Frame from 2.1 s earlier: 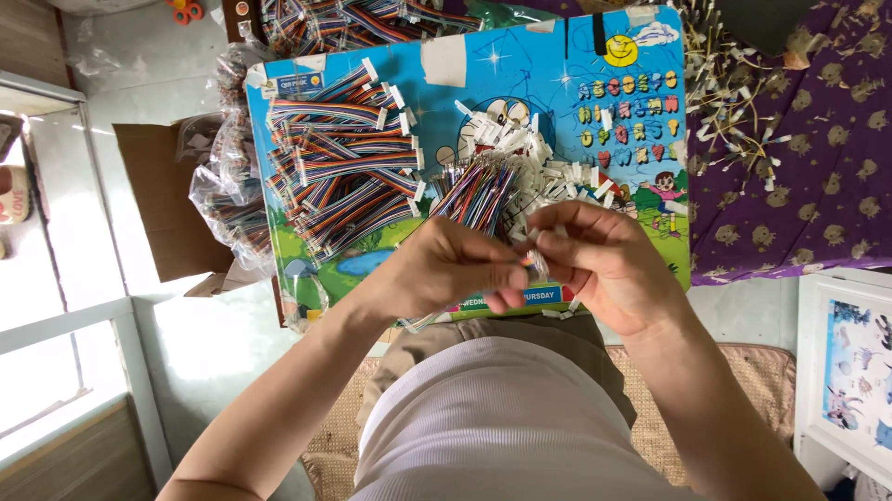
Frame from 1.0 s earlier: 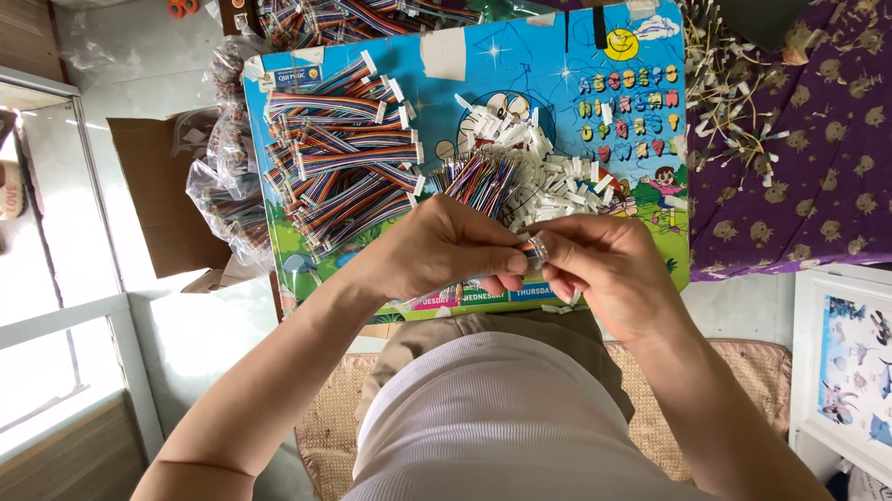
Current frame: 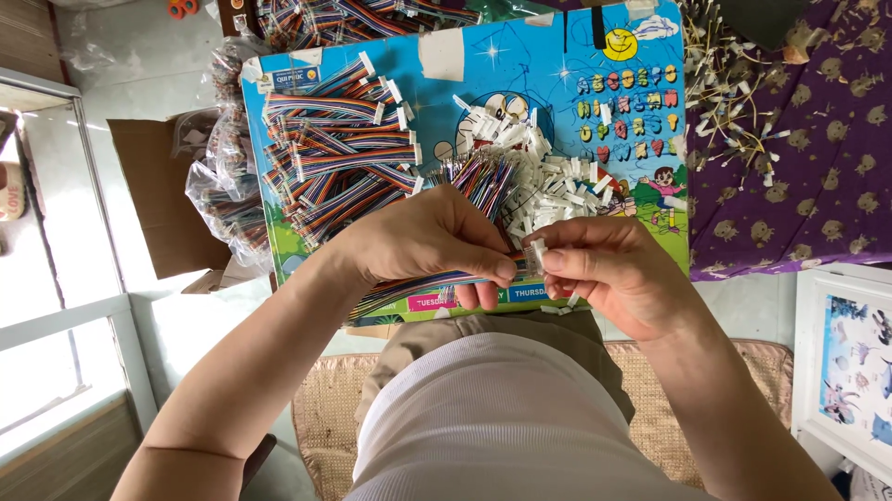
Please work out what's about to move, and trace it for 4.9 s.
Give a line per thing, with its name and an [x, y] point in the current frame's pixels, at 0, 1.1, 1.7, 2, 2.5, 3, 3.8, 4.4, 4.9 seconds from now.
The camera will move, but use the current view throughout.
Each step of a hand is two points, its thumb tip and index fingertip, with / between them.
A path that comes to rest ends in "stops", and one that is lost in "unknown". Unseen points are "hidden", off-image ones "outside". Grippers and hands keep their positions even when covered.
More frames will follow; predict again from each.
rainbow ribbon cable: [432, 283] [432, 283] [432, 282] [431, 282] [456, 264] [473, 263] [455, 258] [419, 252] [416, 251]
white plastic connector housing: [538, 255] [533, 259] [533, 259] [530, 254] [532, 239] [524, 247] [522, 251] [522, 245] [514, 241]
left hand: [514, 281]/[516, 283] [512, 282]/[512, 285] [514, 271]/[517, 278] [517, 262]/[516, 272] [508, 249]/[515, 263] [504, 231]/[503, 248] [493, 229]/[504, 236] [499, 228]/[494, 237] [500, 227]/[489, 244]
right hand: [553, 263]/[536, 242] [540, 263]/[526, 247] [534, 262]/[525, 251] [531, 257]/[526, 248] [532, 242]/[529, 232] [526, 252]/[518, 239] [519, 253]/[513, 246] [520, 249]/[518, 243] [515, 254]/[508, 242]

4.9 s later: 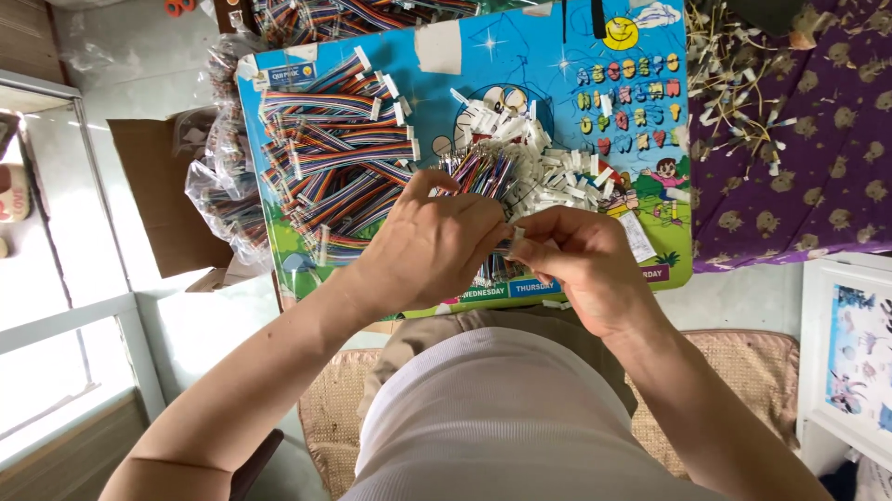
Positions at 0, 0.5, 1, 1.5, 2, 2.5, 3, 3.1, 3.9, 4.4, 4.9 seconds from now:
rainbow ribbon cable: [415, 248] [454, 239] [450, 233] [377, 195] hidden hidden hidden hidden hidden hidden hidden
rainbow ribbon cable: hidden hidden hidden hidden hidden [479, 187] [464, 222] [461, 231] [483, 284] [480, 289] [462, 276]
left hand: [500, 223]/[489, 240] [496, 244]/[483, 268] [497, 240]/[489, 264] [453, 217]/[455, 227] [423, 231]/[409, 230] [486, 261]/[490, 270] [456, 132]/[475, 149] [479, 163]/[481, 181] [539, 247]/[533, 275] [531, 255]/[526, 269] [528, 233]/[527, 252]
right hand: [516, 250]/[509, 238] [512, 251]/[510, 241] [519, 245]/[516, 235] [506, 245]/[498, 231] [541, 228]/[529, 224] [484, 274]/[486, 293] [504, 316]/[524, 337] [510, 294]/[513, 317] [540, 211]/[532, 213] [537, 201]/[523, 250] [539, 194]/[530, 235]

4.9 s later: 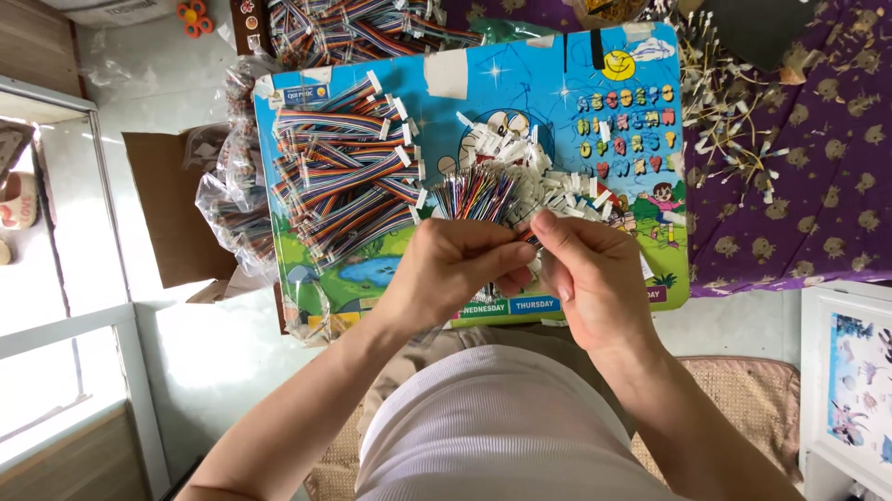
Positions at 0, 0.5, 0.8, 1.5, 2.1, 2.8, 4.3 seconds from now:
rainbow ribbon cable: [467, 289] [459, 307] [445, 287] [453, 297] [435, 295] stops
left hand: [532, 249]/[531, 268] [526, 252]/[532, 273] [498, 242]/[509, 252] [514, 292]/[521, 293] [507, 289]/[509, 291] stops
right hand: [543, 213]/[533, 253] [540, 217]/[528, 257] [546, 257]/[532, 198] [527, 279]/[511, 262] [542, 274]/[525, 254] stops

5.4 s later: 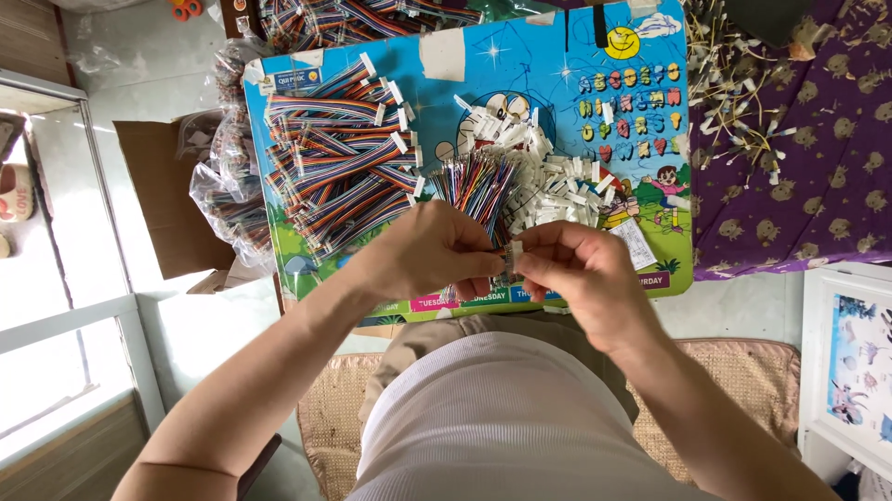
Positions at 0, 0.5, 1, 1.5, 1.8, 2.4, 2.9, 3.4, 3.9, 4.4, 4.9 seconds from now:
rainbow ribbon cable: [425, 285] [425, 286] [438, 280] [438, 278] [450, 267] [447, 282] [440, 278] [436, 273] [449, 251] [449, 250] [347, 169]
left hand: [499, 265]/[497, 277] [487, 263]/[490, 282] [484, 242]/[483, 273] [495, 248]/[466, 262] [474, 226]/[468, 259] [488, 247]/[474, 268] [487, 251]/[487, 276] [485, 257]/[487, 279] [481, 255]/[476, 274] [482, 252]/[480, 270] [403, 183]/[400, 147]
right hand: [519, 261]/[514, 248] [511, 259]/[507, 247] [516, 256]/[508, 247] [508, 263]/[507, 254] [511, 256]/[508, 248] [518, 265]/[505, 255] [505, 260]/[504, 251] [502, 268]/[502, 261] [513, 253]/[510, 242] [505, 255]/[502, 244] [561, 184]/[585, 146]

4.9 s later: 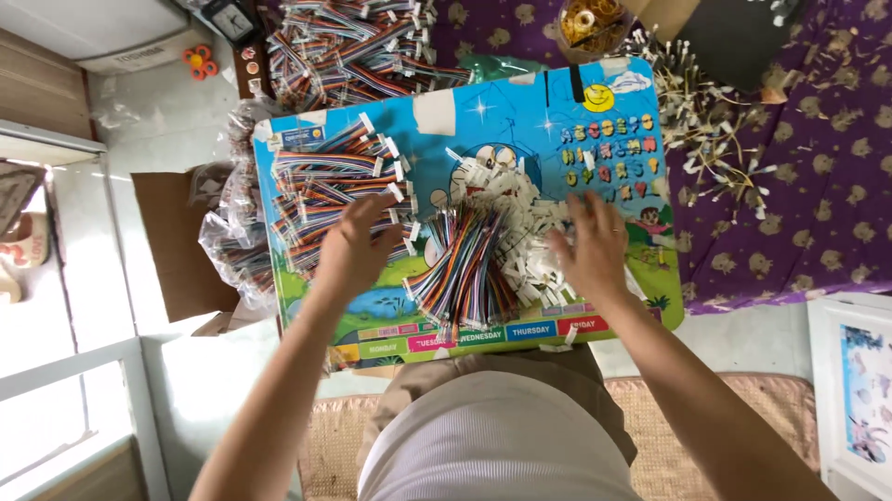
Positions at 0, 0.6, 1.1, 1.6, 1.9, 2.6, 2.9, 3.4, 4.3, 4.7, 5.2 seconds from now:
rainbow ribbon cable: hidden hidden [466, 269] [471, 262] [449, 237] [455, 252] [458, 277] [463, 321] [453, 316] [454, 315] [455, 305]
handful of white connector housings: hidden [552, 215] [573, 223] hidden hidden hidden hidden hidden [515, 287] [515, 292] [543, 290]
left hand: [400, 232]/[398, 199] [434, 308]/[423, 305] [442, 300]/[451, 293] [452, 312]/[450, 314] [480, 296]/[465, 310] [470, 240]/[475, 263] [430, 192]/[448, 200] [507, 286]/[489, 319] [497, 272]/[500, 283] [496, 272]/[504, 278] [483, 270]/[489, 266]
right hand: [550, 229]/[570, 193] [541, 214]/[557, 221] [585, 192]/[572, 191] [527, 238]/[513, 263] [494, 306]/[505, 328] [497, 323]/[494, 331] [505, 347]/[508, 362] [504, 256]/[492, 273] [512, 251]/[497, 253] [507, 248]/[493, 260] [523, 266]/[500, 254]

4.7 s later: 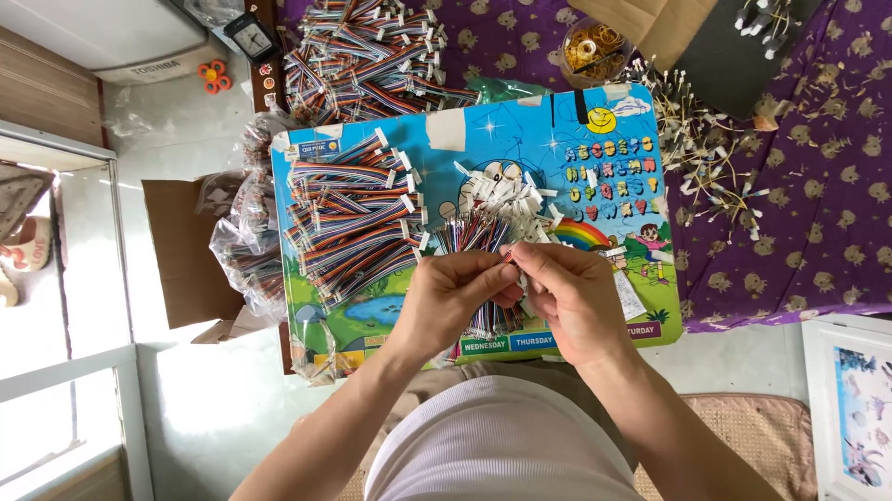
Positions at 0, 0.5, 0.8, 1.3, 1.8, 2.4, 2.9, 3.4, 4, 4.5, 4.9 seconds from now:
rainbow ribbon cable: [471, 313] [473, 303] [470, 314] [468, 318] [457, 327] [428, 316] [430, 317] [429, 314] stops
handful of white connector housings: [530, 292] [553, 293] [552, 297] hidden hidden [576, 303] [577, 306] [567, 296] [561, 286] stops
white plastic connector housing: hidden hidden hidden [512, 279] [519, 296] [525, 275] [521, 281] [520, 289] [513, 285] [513, 291] [511, 281]
left hand: [513, 271]/[520, 278] [500, 270]/[506, 267] [505, 291]/[511, 289] [508, 303]/[514, 306] [512, 317]/[521, 313] [497, 299]/[505, 299] [504, 303]/[507, 303] [502, 304]/[506, 302] [494, 305]/[501, 302] [497, 303]/[503, 303] [497, 288]/[497, 299]
right hand: [522, 250]/[508, 262] [535, 270]/[512, 259] [531, 255]/[514, 248] [527, 294]/[506, 282] [519, 292]/[502, 281] [538, 281]/[516, 266] [538, 289]/[518, 272] [533, 292]/[514, 278] [527, 289]/[507, 277] [523, 295]/[507, 282] [518, 284]/[511, 272]

